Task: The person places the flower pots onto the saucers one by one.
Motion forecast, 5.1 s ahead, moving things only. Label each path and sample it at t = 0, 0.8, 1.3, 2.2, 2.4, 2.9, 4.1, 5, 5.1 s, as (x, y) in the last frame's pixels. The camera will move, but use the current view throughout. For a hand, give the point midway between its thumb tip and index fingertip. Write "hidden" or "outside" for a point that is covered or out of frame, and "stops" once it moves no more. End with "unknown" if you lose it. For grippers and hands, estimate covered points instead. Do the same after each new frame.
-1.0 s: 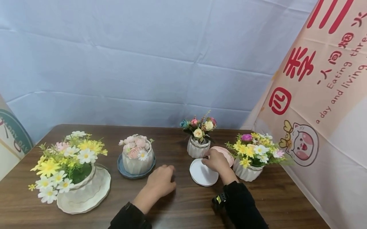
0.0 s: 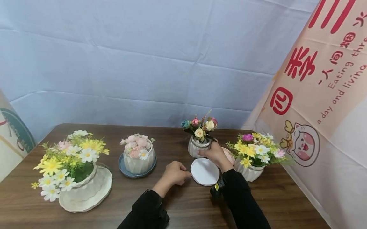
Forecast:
small white saucer: (205, 172) (205, 172) (203, 172) (198, 170) (195, 169) (183, 165) (178, 166) stops
left hand: (193, 173) (195, 172) (193, 173) (188, 169) (185, 168) (174, 166) (169, 168) stops

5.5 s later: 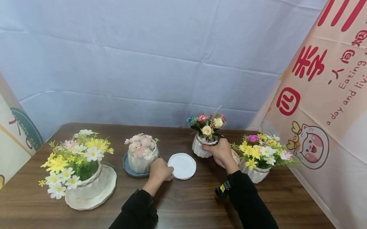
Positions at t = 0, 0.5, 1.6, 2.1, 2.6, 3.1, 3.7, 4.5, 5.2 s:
small white saucer: (182, 166) (182, 167) (182, 177) (182, 178) (182, 178) (183, 176) (182, 168) stops
white pot with multicolored roses: (206, 137) (198, 143) (184, 152) (183, 156) (183, 156) (182, 154) (182, 146) stops
left hand: (173, 168) (173, 168) (173, 169) (174, 168) (173, 169) (174, 167) (176, 163) stops
right hand: (211, 141) (204, 146) (192, 155) (189, 156) (191, 156) (191, 155) (190, 148) stops

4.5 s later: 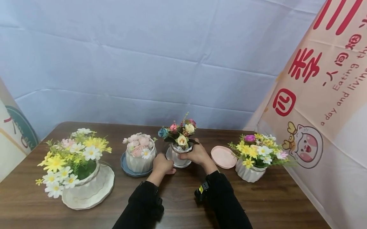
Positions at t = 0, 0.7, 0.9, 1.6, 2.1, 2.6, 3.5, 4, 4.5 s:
left hand: (174, 161) (175, 161) (176, 161) (178, 170) (176, 176) (183, 178) (200, 181) (207, 179) (209, 174)
right hand: (187, 148) (186, 148) (187, 149) (195, 162) (197, 165) (202, 166) (231, 172) (250, 180) unknown

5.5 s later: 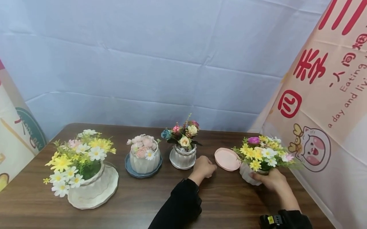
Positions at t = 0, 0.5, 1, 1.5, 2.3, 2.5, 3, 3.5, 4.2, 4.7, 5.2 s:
pink saucer: (228, 159) (227, 159) (227, 159) (225, 161) (227, 158) (228, 157) (225, 158) (219, 163) (215, 169) (209, 175) (208, 176)
left hand: (218, 167) (220, 163) (219, 164) (218, 163) (221, 161) (222, 159) (218, 160) (211, 164) (205, 171) (199, 175) (197, 177)

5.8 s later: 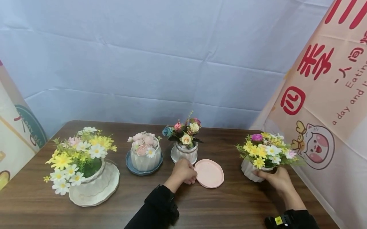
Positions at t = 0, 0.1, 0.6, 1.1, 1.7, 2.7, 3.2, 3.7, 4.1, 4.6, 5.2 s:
pink saucer: (209, 174) (209, 174) (209, 173) (209, 173) (209, 174) (207, 175) (202, 180) (208, 187) stops
white pot with daisies and magenta flower: (261, 157) (262, 157) (266, 153) (267, 154) (257, 155) (231, 159) (222, 161) (213, 159) stops
right hand: (266, 163) (266, 162) (269, 157) (269, 157) (260, 159) (234, 164) (228, 164) (224, 166) (225, 163) (219, 166) (220, 168)

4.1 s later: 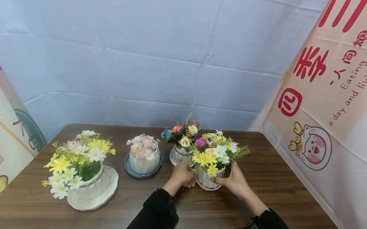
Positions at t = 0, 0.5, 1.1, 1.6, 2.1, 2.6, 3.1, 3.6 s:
pink saucer: (208, 188) (208, 188) (210, 188) (217, 187) (222, 185) stops
white pot with daisies and magenta flower: (213, 161) (213, 162) (215, 162) (222, 160) (227, 159) stops
left hand: (199, 176) (199, 177) (202, 176) (208, 176) (212, 173) stops
right hand: (223, 165) (218, 168) (219, 170) (226, 168) (231, 166) (232, 165) stops

